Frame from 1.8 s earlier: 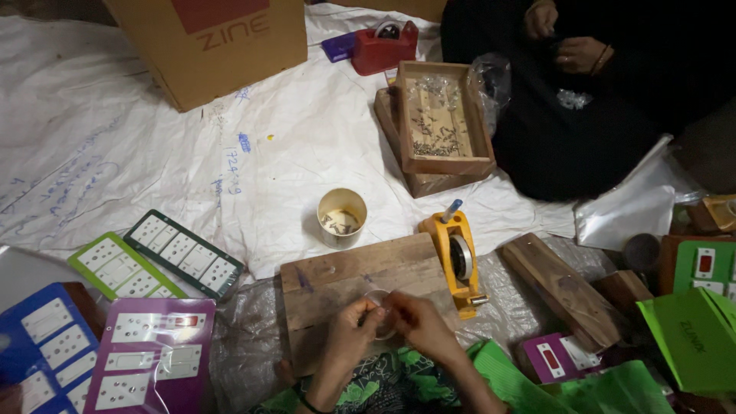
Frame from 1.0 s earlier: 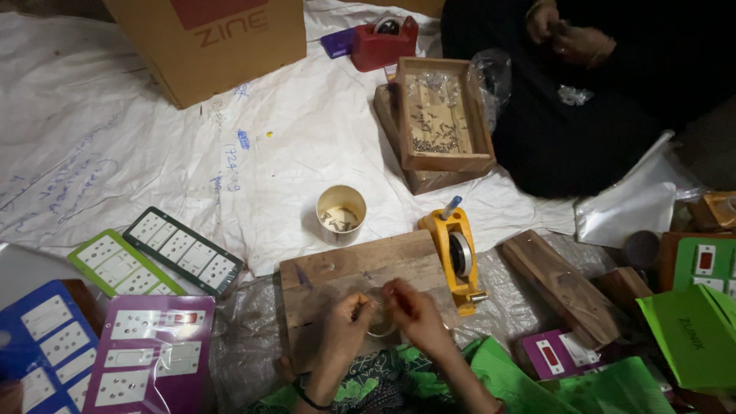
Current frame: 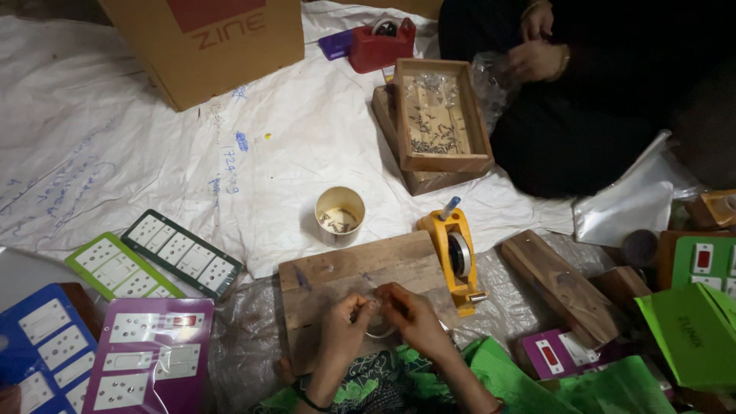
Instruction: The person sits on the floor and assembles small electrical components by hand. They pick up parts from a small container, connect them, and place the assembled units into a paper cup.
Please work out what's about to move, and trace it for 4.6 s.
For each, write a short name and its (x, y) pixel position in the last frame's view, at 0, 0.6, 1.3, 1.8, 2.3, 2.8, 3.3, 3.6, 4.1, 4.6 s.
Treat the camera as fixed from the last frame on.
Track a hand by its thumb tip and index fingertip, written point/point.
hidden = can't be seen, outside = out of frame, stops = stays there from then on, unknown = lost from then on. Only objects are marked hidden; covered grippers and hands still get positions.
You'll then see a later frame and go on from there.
left hand: (374, 304)/(373, 309) (365, 298)/(382, 304) (364, 299)/(388, 307) (373, 304)/(385, 314) (378, 303)/(384, 314) (373, 304)/(381, 315) (376, 306)/(383, 312) (377, 306)/(381, 311) (375, 307)/(378, 312) (376, 307)/(376, 316)
right hand: (383, 312)/(380, 299) (381, 324)/(372, 309) (375, 333)/(366, 320) (381, 310)/(383, 308) (385, 306)/(386, 309) (382, 307)/(385, 305) (384, 308)/(386, 303) (385, 311)/(383, 301) (388, 310)/(385, 297) (384, 316)/(379, 301)

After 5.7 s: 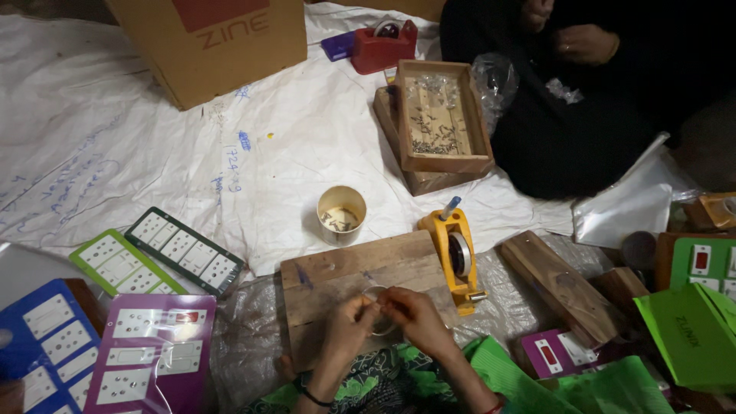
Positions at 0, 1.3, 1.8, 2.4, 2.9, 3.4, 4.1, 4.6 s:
left hand: (377, 306)/(378, 314) (367, 301)/(384, 307) (384, 305)/(390, 313) (379, 301)/(382, 311) (380, 304)/(382, 313) (379, 304)/(381, 310) (371, 303)/(370, 307) (372, 293)/(369, 293)
right hand: (382, 309)/(379, 305) (379, 334)/(373, 327) (387, 307)/(387, 303) (390, 305)/(390, 301) (396, 313)/(390, 297) (393, 315)/(387, 299) (386, 308)/(384, 296) (387, 304)/(384, 289)

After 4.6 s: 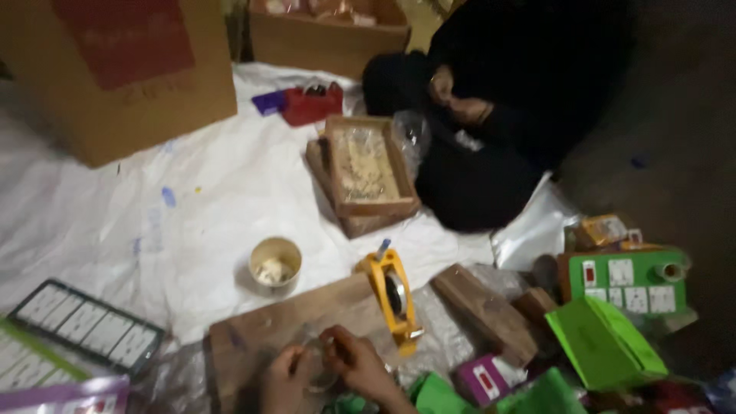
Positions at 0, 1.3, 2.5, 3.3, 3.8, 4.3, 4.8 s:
left hand: (311, 348)/(309, 348) (316, 354)/(328, 367) (318, 360)/(321, 369) (315, 362)/(318, 367) (315, 363)/(318, 368) (313, 354)/(313, 357) (317, 357)/(319, 367)
right hand: (327, 358)/(323, 342) (322, 382)/(318, 378) (333, 362)/(331, 355) (334, 356)/(329, 348) (326, 374)/(321, 356) (330, 355)/(329, 348) (325, 359)/(325, 359)

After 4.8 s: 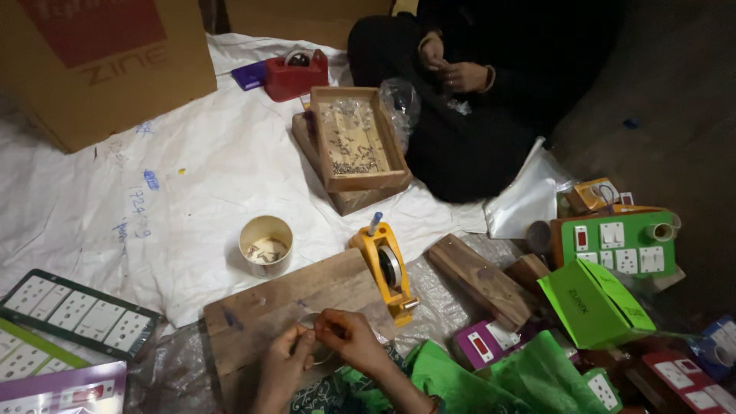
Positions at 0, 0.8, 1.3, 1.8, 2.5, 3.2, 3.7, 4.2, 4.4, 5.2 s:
small metal electrical parts: (311, 327) (306, 351) (308, 360) (314, 329) (310, 328) (309, 328) (309, 326) (317, 331) (320, 333) (314, 331)
left hand: (313, 330)/(316, 339) (302, 329)/(316, 320) (310, 335)/(315, 333) (316, 330)/(320, 343) (309, 331)/(314, 337) (310, 331)/(311, 338) (299, 326)/(315, 322) (309, 325)/(329, 321) (310, 329)/(325, 326) (311, 329)/(320, 336)
right hand: (320, 332)/(320, 332) (314, 350)/(314, 342) (324, 338)/(326, 330) (323, 334)/(323, 329) (325, 341)/(319, 328) (321, 334)/(320, 329) (316, 346)/(315, 341) (318, 365)/(317, 353) (323, 344)/(327, 335) (326, 341)/(320, 332)

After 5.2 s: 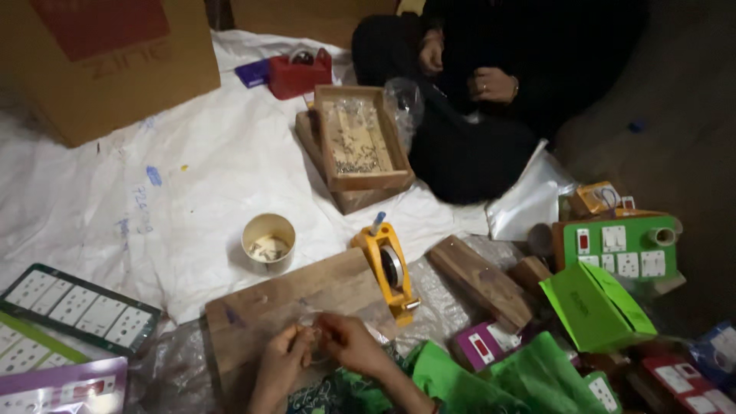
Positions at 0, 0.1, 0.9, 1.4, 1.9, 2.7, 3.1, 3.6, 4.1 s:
small metal electrical parts: (313, 330) (310, 327) (325, 323) (325, 319) (305, 330) (322, 330) (327, 325) stops
left hand: (311, 329)/(319, 336) (311, 330)/(314, 343) (322, 322)/(318, 330) (321, 327)/(318, 335) (302, 351)/(305, 327) (314, 329)/(327, 335) (325, 326)/(334, 341) stops
right hand: (325, 341)/(319, 332) (325, 333)/(318, 324) (334, 336)/(332, 327) (335, 331)/(334, 328) (320, 336)/(317, 332) (324, 335)/(327, 333) (330, 326)/(334, 330) (330, 327)/(332, 326) (331, 325)/(333, 324)

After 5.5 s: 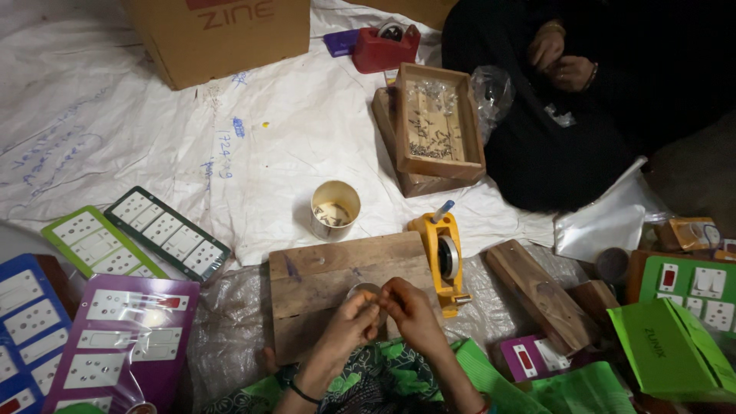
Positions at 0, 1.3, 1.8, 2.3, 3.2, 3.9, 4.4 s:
small metal electrical parts: (378, 299) (378, 298) (373, 301) (374, 298) (374, 303) (376, 301) (365, 313)
left hand: (376, 306)/(381, 309) (373, 306)/(379, 310) (367, 304)/(372, 320) (366, 305)/(372, 310) (368, 300)/(375, 317) (370, 301)/(374, 318) (353, 295)/(369, 302)
right hand: (381, 301)/(384, 298) (379, 301)/(384, 300) (376, 303)/(379, 301) (376, 302)/(380, 300) (377, 303)/(381, 302) (380, 301)/(383, 301) (396, 296)/(397, 292)

